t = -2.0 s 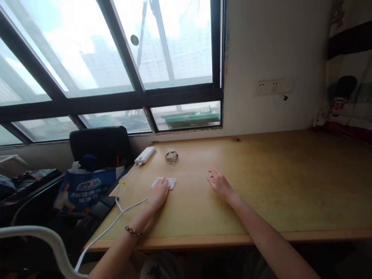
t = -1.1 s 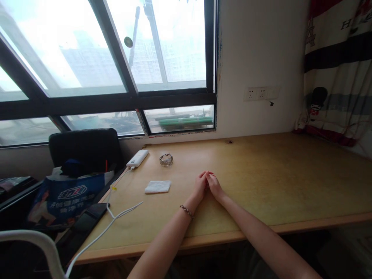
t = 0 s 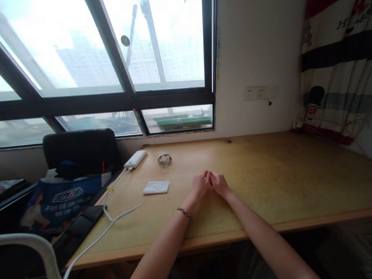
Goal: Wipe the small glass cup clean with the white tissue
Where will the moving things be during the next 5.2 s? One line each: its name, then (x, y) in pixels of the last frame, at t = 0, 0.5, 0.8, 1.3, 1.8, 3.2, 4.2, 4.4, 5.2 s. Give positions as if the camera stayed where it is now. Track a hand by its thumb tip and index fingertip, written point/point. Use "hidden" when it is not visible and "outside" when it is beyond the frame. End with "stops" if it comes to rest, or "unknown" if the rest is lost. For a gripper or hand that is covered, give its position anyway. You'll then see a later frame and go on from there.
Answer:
white tissue: (156, 187) (157, 185) (203, 173) (205, 171) (209, 175) (211, 172) (208, 172) (207, 172) (214, 172)
left hand: (209, 173)/(210, 176) (184, 172)/(173, 169) (205, 177)/(207, 170) (203, 173)/(204, 174) (209, 173)/(210, 173) (205, 172)/(206, 170) (200, 172)/(201, 167) (200, 173)/(201, 168) (179, 166)/(178, 164)
right hand: (210, 172)/(209, 182) (211, 172)/(209, 180) (213, 171)/(211, 179) (214, 169)/(212, 176) (210, 173)/(209, 172) (218, 166)/(217, 167) (216, 171)/(216, 171) (216, 171)/(216, 169) (218, 169)/(219, 168)

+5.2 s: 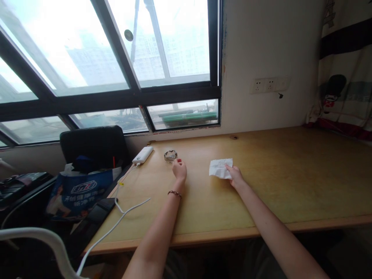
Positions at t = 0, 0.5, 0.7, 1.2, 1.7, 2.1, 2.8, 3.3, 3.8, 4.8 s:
white tissue: (220, 168) (221, 170) (220, 170) (220, 180) (219, 178) (217, 168) (220, 172) (219, 173) stops
small glass cup: (170, 156) (174, 158) (191, 157) (214, 167) (213, 170) stops
left hand: (185, 162)/(184, 160) (178, 161)/(178, 159) (194, 163)/(195, 160) (217, 175)/(216, 166) (211, 171)/(209, 172) (209, 170)/(205, 171) (216, 176)/(212, 169) (216, 175)/(214, 168) (212, 171)/(215, 171) (214, 173)/(215, 170)
right hand: (224, 165)/(225, 164) (223, 164)/(223, 165) (223, 163)/(222, 164) (221, 164)/(217, 165) (221, 164)/(218, 164) (227, 162)/(216, 167) (221, 166)/(220, 172) (221, 168)/(219, 171) (217, 168)/(220, 175) (218, 166)/(219, 175)

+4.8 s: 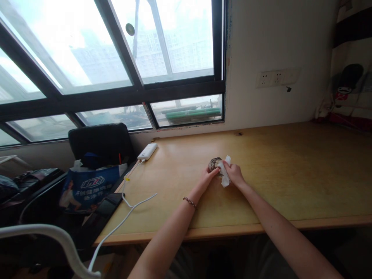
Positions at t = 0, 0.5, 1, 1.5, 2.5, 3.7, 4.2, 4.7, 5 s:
white tissue: (224, 171) (222, 175) (224, 173) (221, 177) (226, 170) (225, 163) (218, 166) stops
small glass cup: (216, 165) (216, 173) (217, 167) (214, 167) (220, 164) (218, 168) (210, 164) (226, 166) (226, 169)
left hand: (218, 169)/(220, 166) (212, 164)/(219, 172) (220, 170)/(220, 164) (214, 166)/(218, 166) (219, 170)/(220, 163) (224, 172)/(220, 165) (210, 167)/(207, 165) (220, 174)/(219, 164) (217, 166)/(216, 160)
right hand: (223, 162)/(223, 172) (220, 167)/(221, 172) (222, 164)/(222, 170) (217, 170)/(220, 172) (225, 163)/(222, 165) (221, 164)/(218, 160) (219, 165)/(216, 168) (232, 156)/(221, 161) (235, 158)/(225, 163)

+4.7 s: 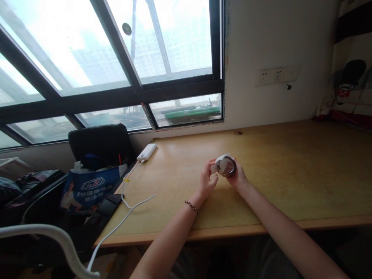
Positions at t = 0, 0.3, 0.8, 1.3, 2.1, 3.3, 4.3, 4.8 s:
white tissue: (217, 166) (216, 167) (215, 162) (226, 165) (222, 169) (215, 164) (217, 168) (210, 171)
small glass cup: (226, 166) (225, 169) (224, 170) (229, 172) (226, 168) (225, 172) (215, 160) (219, 160)
left hand: (219, 175)/(218, 165) (216, 167)/(215, 160) (212, 165)/(216, 162) (228, 180)/(235, 171) (217, 171)/(222, 164) (218, 175)/(224, 165) (209, 162)/(216, 161) (208, 162)/(212, 162)
right hand: (231, 156)/(220, 161) (234, 158)/(224, 163) (230, 162)/(226, 163) (227, 164)/(223, 162) (233, 160)/(230, 160) (226, 161)/(227, 164) (216, 170)/(219, 158) (216, 170)/(223, 152)

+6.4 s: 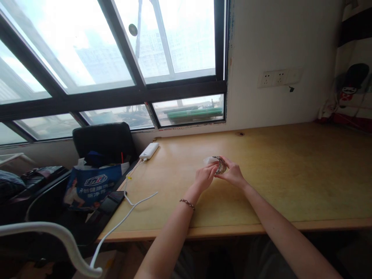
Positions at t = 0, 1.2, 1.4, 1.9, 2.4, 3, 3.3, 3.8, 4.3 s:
white tissue: (211, 162) (210, 155) (210, 157) (218, 163) (217, 159) (217, 163) (220, 168) (217, 164) (220, 165)
small glass cup: (219, 165) (223, 166) (224, 165) (227, 163) (228, 168) (228, 165) (227, 165) (227, 165) (230, 164)
left hand: (217, 168)/(221, 165) (214, 168)/(221, 163) (216, 169)/(222, 165) (224, 171)/(230, 170) (220, 171)/(225, 164) (225, 173)/(227, 173) (223, 170)/(230, 169) stops
right hand: (216, 176)/(220, 156) (230, 159)/(218, 159) (231, 158)/(219, 159) (234, 157)/(226, 157) (231, 159)/(222, 162) (233, 158)/(225, 160) (232, 158)/(225, 161) (233, 158)/(226, 159) (237, 158)/(228, 160)

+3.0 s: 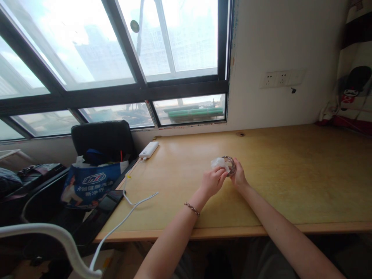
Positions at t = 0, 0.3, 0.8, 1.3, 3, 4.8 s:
left hand: (227, 174)/(229, 173) (225, 170)/(232, 170) (226, 171)/(230, 166) (225, 173)/(230, 169) (219, 170)/(223, 171) (222, 168)/(214, 159)

